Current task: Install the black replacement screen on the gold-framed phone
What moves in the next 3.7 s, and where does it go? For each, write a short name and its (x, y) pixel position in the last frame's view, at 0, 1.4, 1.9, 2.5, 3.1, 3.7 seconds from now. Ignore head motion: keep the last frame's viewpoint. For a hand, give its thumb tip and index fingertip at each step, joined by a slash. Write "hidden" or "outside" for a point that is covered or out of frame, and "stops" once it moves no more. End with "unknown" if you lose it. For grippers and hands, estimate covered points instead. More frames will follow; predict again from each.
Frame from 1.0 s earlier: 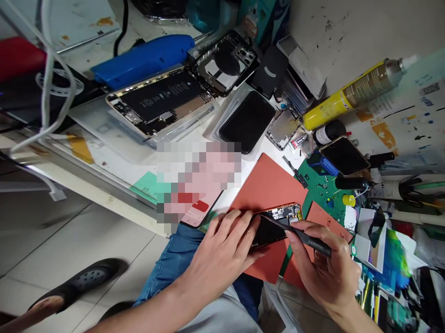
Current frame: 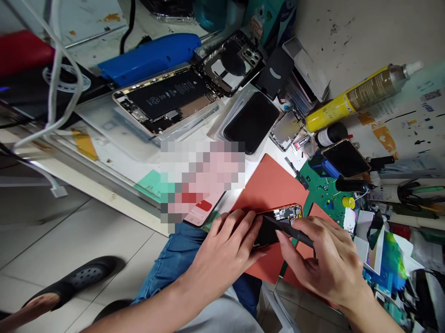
black tweezers: (293, 232) (295, 230) (295, 232) (294, 232) (317, 231) (317, 230)
right hand: (286, 232)/(288, 233) (283, 225)/(285, 229) (288, 224)/(282, 231) (283, 223)/(282, 231) (308, 224)/(314, 225) (306, 222)/(311, 224)

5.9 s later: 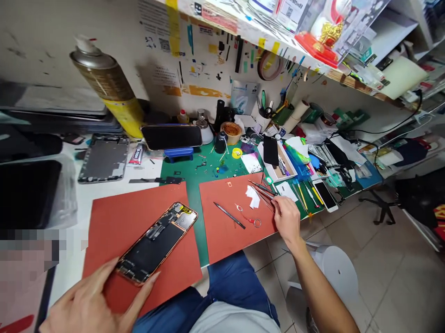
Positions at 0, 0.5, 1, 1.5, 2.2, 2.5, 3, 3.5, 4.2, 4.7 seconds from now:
silver tweezers: hidden hidden (279, 212) (187, 252) (173, 245) (172, 245) (170, 246) (194, 249) (294, 253) (296, 253)
left hand: (147, 266)/(125, 259) (147, 269)/(127, 257) (148, 277)/(118, 262) (148, 278)/(136, 263) (150, 279)/(138, 263) (149, 279)/(137, 263) (151, 279)/(138, 263) (120, 301)/(125, 280) (227, 235)/(225, 249) (257, 164)/(252, 156)
right hand: (277, 203)/(270, 202) (271, 200)/(268, 204) (259, 215)/(259, 211) (179, 256)/(169, 250) (163, 251)/(152, 249) (162, 251)/(151, 250) (160, 253)/(149, 252) (183, 256)/(189, 249) (287, 255)/(287, 249) (297, 257)/(287, 246)

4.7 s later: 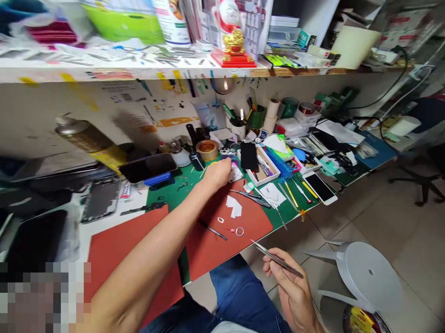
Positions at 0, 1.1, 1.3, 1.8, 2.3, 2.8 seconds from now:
silver tweezers: (277, 259) (287, 197) hidden hidden hidden hidden
thin black pry stick: (213, 231) (213, 231) (213, 231) (213, 231) (209, 228) (231, 213)
left hand: (237, 172)/(232, 165) (228, 172)/(224, 164) (220, 175)/(219, 174) (140, 316)/(121, 317) (147, 291)/(131, 283) (148, 282)/(139, 266)
right hand: (275, 264)/(269, 252) (290, 205)/(282, 198) (289, 203)/(283, 198) (234, 261)/(233, 254) (217, 231)/(218, 235) (238, 214)/(238, 216)

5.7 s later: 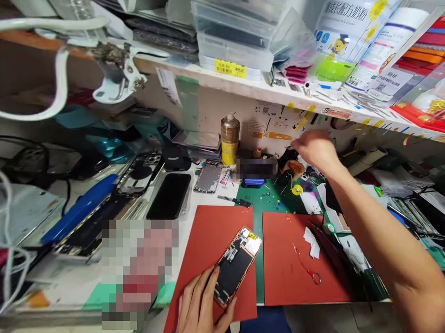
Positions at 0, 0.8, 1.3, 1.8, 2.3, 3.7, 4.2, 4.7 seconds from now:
small clear glass bottle: hidden (244, 287) (214, 224) (216, 227) (220, 225) (257, 201) stops
silver applicator cap: hidden (256, 278) (221, 205) hidden hidden hidden hidden hidden
left hand: (227, 295)/(220, 269) (246, 282)/(252, 275) (226, 221)/(220, 218) (227, 225)/(222, 218) (230, 220)/(225, 211) (262, 205)/(258, 196) unknown
right hand: (293, 145)/(298, 150) (250, 281)/(255, 289) (218, 221)/(221, 219) (220, 230)/(221, 224) (222, 223)/(226, 215) (259, 210)/(260, 200) stops

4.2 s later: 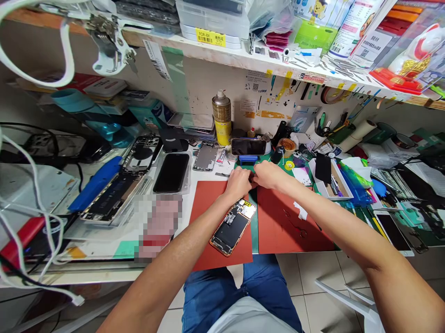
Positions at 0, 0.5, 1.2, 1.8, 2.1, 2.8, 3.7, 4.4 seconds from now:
silver applicator cap: hidden hidden (260, 177) (265, 178) (266, 178) (268, 178) (272, 178) (257, 202)
right hand: (253, 183)/(254, 175) (253, 183)/(255, 175) (262, 177)/(260, 177) (266, 180)/(263, 175) (267, 180)/(265, 176) (266, 180)/(268, 176) (268, 179)/(273, 175) (258, 206)/(260, 200)

